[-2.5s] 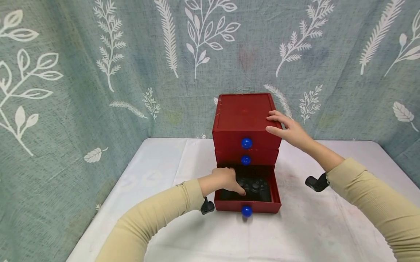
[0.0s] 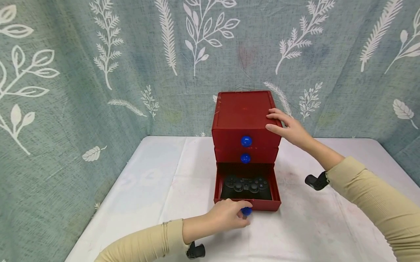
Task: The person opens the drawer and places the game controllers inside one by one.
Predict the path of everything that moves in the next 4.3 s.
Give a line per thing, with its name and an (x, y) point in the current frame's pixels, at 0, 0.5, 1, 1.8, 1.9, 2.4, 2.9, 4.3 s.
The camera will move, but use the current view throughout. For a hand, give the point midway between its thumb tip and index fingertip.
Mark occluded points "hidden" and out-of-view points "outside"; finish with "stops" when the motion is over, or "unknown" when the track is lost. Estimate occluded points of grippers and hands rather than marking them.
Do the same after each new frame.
black game controller: (246, 185) (246, 185) (246, 185) (246, 182) (246, 179) (246, 174) (246, 171) hidden
red drawer with blue knob: (247, 196) (247, 196) (247, 196) (248, 193) (247, 190) (247, 184) (246, 179) (246, 169)
left hand: (244, 214) (243, 213) (244, 212) (243, 206) (243, 204) (243, 195) (242, 186) (241, 172)

